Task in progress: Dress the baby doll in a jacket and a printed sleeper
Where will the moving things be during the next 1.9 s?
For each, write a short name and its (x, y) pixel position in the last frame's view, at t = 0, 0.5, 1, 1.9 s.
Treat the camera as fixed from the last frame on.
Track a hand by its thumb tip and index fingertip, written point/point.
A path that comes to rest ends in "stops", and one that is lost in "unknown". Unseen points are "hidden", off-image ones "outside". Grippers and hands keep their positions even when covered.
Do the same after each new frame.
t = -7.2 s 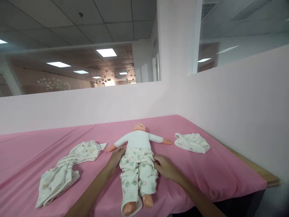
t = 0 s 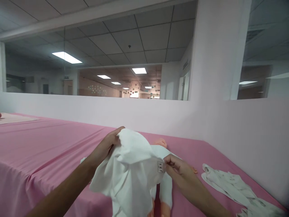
white printed baby jacket: (130, 172) (153, 197) (152, 193) (130, 195)
left hand: (122, 142)/(120, 140) (154, 176)/(154, 182) (138, 165)/(134, 176) (100, 154)/(95, 165)
right hand: (164, 162)/(165, 170) (156, 170)/(158, 178) (170, 172)/(171, 181) (181, 193)/(191, 208)

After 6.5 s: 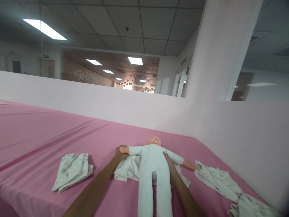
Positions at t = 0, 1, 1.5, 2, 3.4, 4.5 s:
white printed baby jacket: (135, 167) (131, 163) (132, 159) (134, 167) (135, 163) (166, 171)

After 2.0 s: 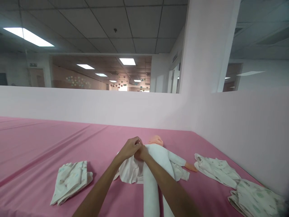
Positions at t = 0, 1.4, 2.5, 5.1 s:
white printed baby jacket: (134, 168) (135, 164) (168, 168) (172, 170)
left hand: (139, 144)/(141, 145) (125, 156)/(124, 155) (176, 159)/(177, 153) (186, 154)/(184, 148)
right hand: (135, 150)/(133, 147) (171, 155)/(170, 155) (206, 157)/(204, 159) (179, 153)/(178, 155)

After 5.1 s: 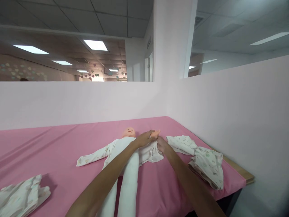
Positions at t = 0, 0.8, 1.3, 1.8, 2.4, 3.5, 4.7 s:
baby doll with white cloth body: (125, 151) (125, 153) (123, 153) (124, 155) (125, 158) stops
white printed baby jacket: (148, 153) (152, 151) (149, 152) (140, 152) (137, 151) (144, 156) (115, 158)
left hand: (156, 137)/(156, 132) (153, 142)/(151, 141) (149, 142)/(149, 143) unknown
right hand: (152, 137)/(151, 139) (158, 137)/(159, 137) (151, 147)/(148, 145) (138, 164)/(136, 163) (147, 169)/(142, 168) (167, 149)/(171, 152) (145, 151)/(145, 150)

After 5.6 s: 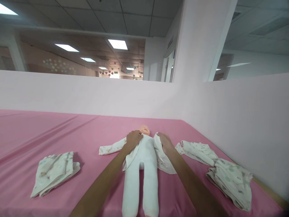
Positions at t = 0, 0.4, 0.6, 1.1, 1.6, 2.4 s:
white printed baby jacket: (158, 152) (137, 149) (136, 151) (134, 152) stops
right hand: (157, 134)/(160, 137) (147, 131)/(149, 134) (147, 133)/(146, 134) (146, 134)/(145, 136) unknown

